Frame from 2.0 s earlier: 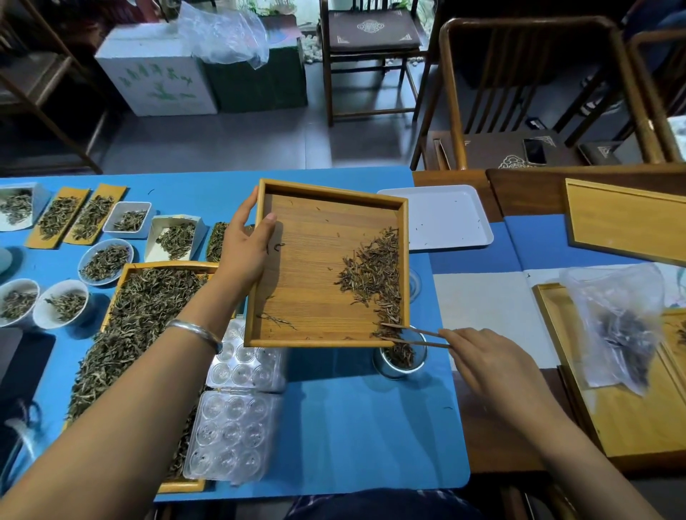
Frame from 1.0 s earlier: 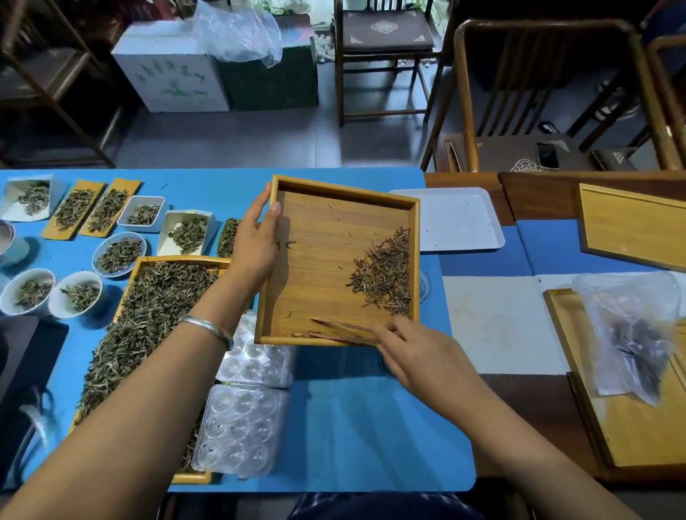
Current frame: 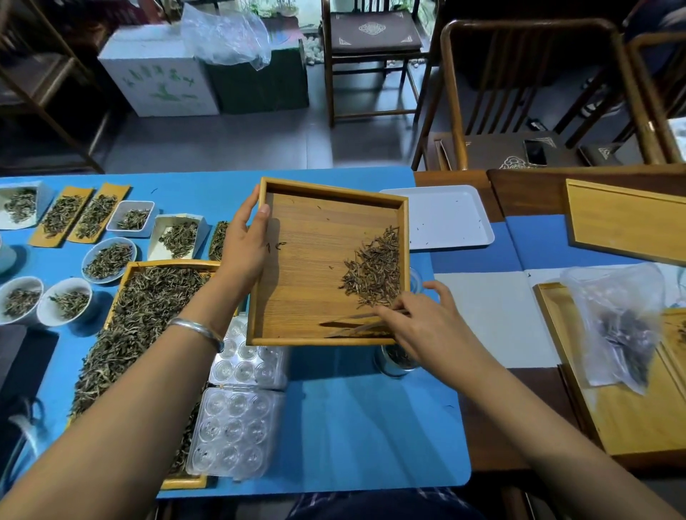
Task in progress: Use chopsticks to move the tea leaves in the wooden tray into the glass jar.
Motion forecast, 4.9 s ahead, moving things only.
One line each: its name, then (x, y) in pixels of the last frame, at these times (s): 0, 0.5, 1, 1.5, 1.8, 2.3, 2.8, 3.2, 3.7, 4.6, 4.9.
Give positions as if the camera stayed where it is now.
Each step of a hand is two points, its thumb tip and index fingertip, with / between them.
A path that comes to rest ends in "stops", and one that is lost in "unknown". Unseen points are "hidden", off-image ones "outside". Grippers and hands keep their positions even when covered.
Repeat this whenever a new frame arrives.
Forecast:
wooden tong-style chopsticks: (362, 324) (370, 315) (366, 327) (433, 348) (417, 308) (408, 327) (424, 364) (430, 352) (388, 321) (428, 366) (428, 363)
small pile of dried tea leaves: (375, 269) (374, 270) (374, 273) (376, 277) (377, 278) (379, 293) (383, 303) (380, 302) (384, 299) (397, 312) (397, 313)
left hand: (264, 205)/(261, 189) (262, 204)/(257, 188) (260, 203)/(255, 188) (264, 205)/(261, 188) (264, 205)/(259, 189) (263, 206)/(260, 190) (268, 204)/(265, 188) (259, 206)/(256, 190) (260, 205)/(258, 189) (280, 204)/(279, 188) (277, 207)/(276, 191)
right hand: (403, 326)/(382, 307) (413, 327)/(400, 305) (406, 334)/(388, 314) (471, 378)/(458, 351) (433, 342)/(437, 324) (420, 366)/(425, 348) (439, 419)/(443, 391) (447, 392)/(448, 374) (405, 348)/(405, 330) (449, 408)/(449, 386) (445, 397)/(443, 375)

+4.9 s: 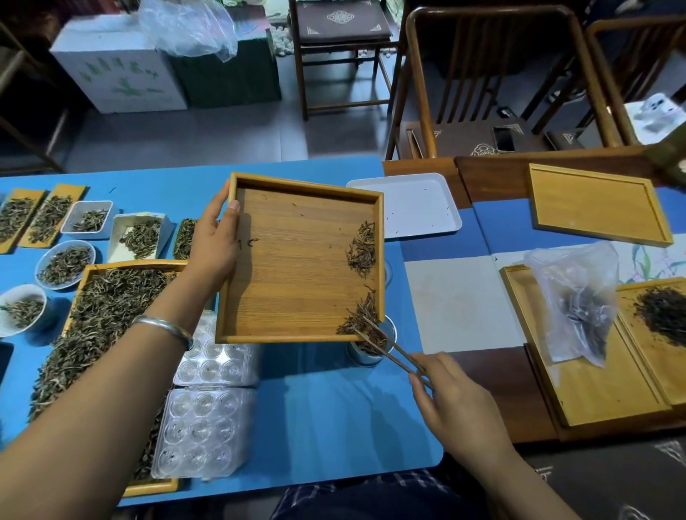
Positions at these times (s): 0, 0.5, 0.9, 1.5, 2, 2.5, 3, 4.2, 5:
wooden tong-style chopsticks: (393, 350) (384, 336) (403, 350) (387, 342) (403, 334) (382, 317) (394, 346) (362, 328) (346, 319)
small pile of dried tea leaves: (361, 302) (359, 297) (362, 288) (361, 263) (356, 255) (360, 248) stops
right hand: (409, 382)/(408, 360) (402, 364)/(399, 343) (422, 380)/(419, 359) (405, 351)/(402, 352) (421, 350)/(415, 341) (405, 369)/(410, 347) (404, 367)/(408, 359) (399, 355)/(386, 325) (393, 327)/(364, 299)

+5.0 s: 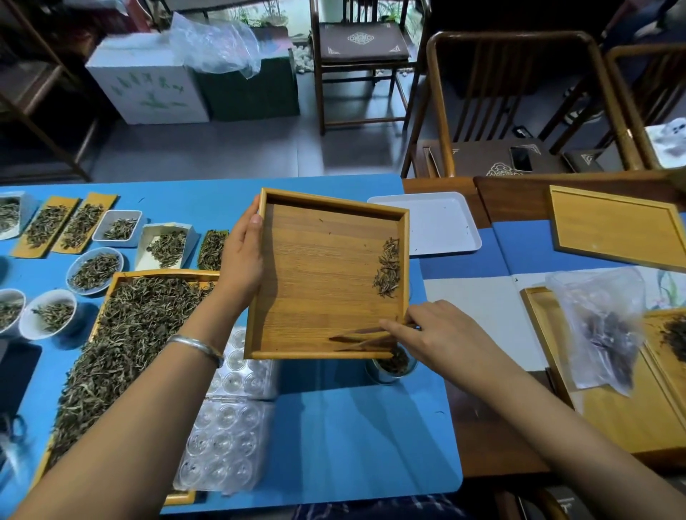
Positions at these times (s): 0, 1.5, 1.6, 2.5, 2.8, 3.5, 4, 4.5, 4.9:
wooden tong-style chopsticks: (370, 337) (407, 318) (407, 335) (402, 287) (401, 331) (411, 295) (411, 376) (413, 327) (418, 375)
small pile of dried tea leaves: (387, 269) (392, 314) (393, 337) (389, 346) (391, 342) (392, 359) stops
left hand: (254, 212)/(256, 197) (262, 212)/(262, 198) (263, 212)/(264, 196) (261, 216)/(261, 201) (262, 216)/(263, 199) (268, 216)/(259, 193) (273, 213)/(263, 187) (273, 211)/(261, 186) (270, 212)/(257, 182)
right hand: (417, 347)/(389, 317) (422, 367)/(433, 340) (425, 387)/(435, 358) (423, 324)/(424, 299) (425, 373)/(419, 340) (420, 314)/(424, 321) (409, 399)/(414, 384) (411, 350)/(420, 353) (420, 397)/(425, 382)

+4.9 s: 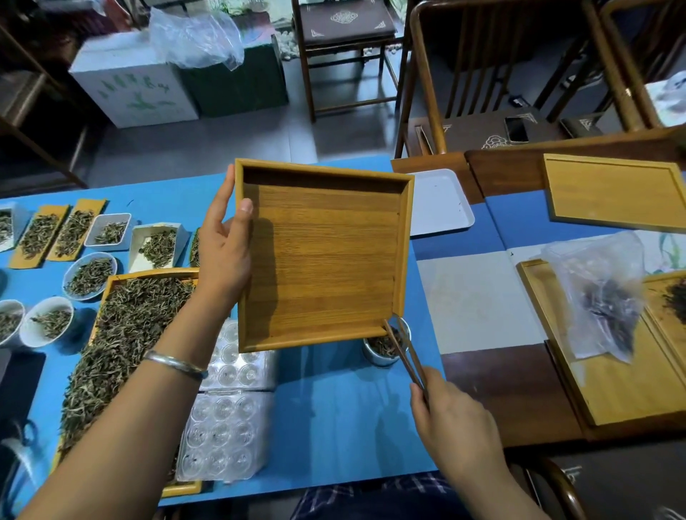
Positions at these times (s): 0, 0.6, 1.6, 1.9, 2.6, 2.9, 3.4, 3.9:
square wooden tray: (323, 255) (323, 271) (362, 294) (416, 296) (520, 355) (509, 387) (495, 383) (493, 369)
wooden tong-style chopsticks: (408, 356) (452, 310) (497, 251) (572, 265) (642, 309) (604, 335) (576, 336) (563, 330)
left hand: (246, 203)/(231, 173) (237, 218)/(233, 200) (280, 239)/(280, 221) (338, 232)/(336, 215) (442, 301)/(428, 281) (434, 340)/(420, 324) (425, 345)/(411, 335) (433, 342)/(411, 322)
right hand: (410, 377)/(416, 362) (461, 343)/(460, 337) (447, 265)/(465, 291) (511, 276)/(517, 297) (603, 326)/(617, 349) (576, 357)/(594, 376) (561, 359)/(559, 364) (562, 357)/(565, 362)

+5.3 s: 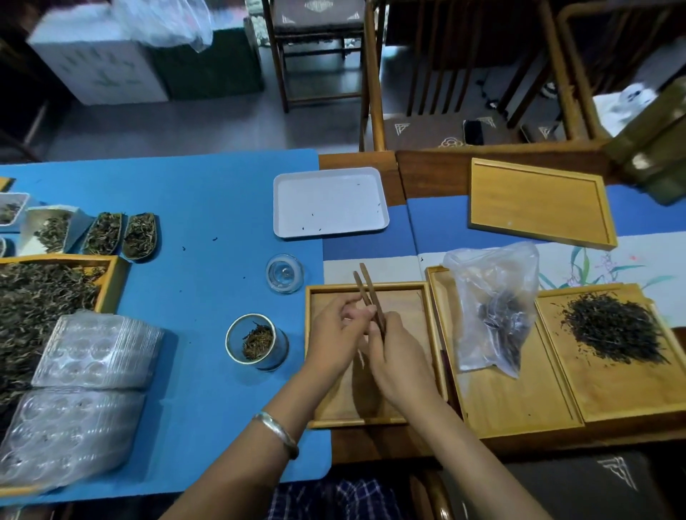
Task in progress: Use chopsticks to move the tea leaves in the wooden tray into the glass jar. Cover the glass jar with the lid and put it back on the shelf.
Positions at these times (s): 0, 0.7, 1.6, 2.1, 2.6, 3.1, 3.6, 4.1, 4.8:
wooden tong-style chopsticks: (371, 297) (344, 226) (344, 234) (346, 239) stops
glass jar: (256, 342) (256, 342) (256, 342) (256, 342) (256, 342) (256, 342) (252, 347) (256, 347) (219, 349)
round glass lid: (284, 273) (284, 273) (284, 273) (284, 273) (281, 265) (271, 277) (250, 320) (245, 336) (216, 342)
left hand: (369, 306)/(364, 294) (347, 231)/(337, 232) (345, 223)/(333, 232) (257, 251)/(256, 257) (262, 253)/(267, 253) (211, 312)/(220, 280) (264, 369)/(248, 324) (262, 359)/(252, 327) (231, 360)/(218, 328)
right hand: (368, 322)/(368, 322) (339, 250)/(346, 249) (344, 256)/(355, 255) (308, 246)/(316, 262) (290, 243)/(279, 259) (266, 251)/(259, 268) (229, 349)/(245, 309) (221, 364)/(237, 313) (185, 367)/(187, 336)

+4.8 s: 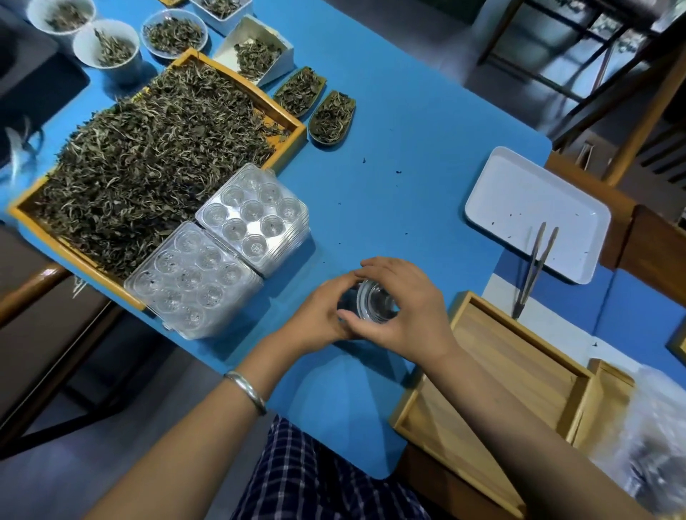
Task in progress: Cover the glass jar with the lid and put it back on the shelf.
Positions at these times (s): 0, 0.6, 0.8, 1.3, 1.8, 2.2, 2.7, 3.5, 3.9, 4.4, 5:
glass jar: (370, 302) (372, 300) (379, 306) (379, 295) (174, 88) hidden hidden hidden hidden hidden hidden
small pile of dried tea leaves: hidden hidden (382, 304) (382, 292) (187, 176) hidden hidden hidden hidden hidden hidden
left hand: (374, 322)/(382, 281) (376, 326)/(380, 280) (380, 334)/(380, 276) (379, 324)/(384, 262) (202, 184)/outside unknown
right hand: (344, 307)/(359, 274) (345, 313)/(367, 256) (394, 334)/(426, 274) (363, 327)/(374, 281) (114, 240)/(181, 48) unknown

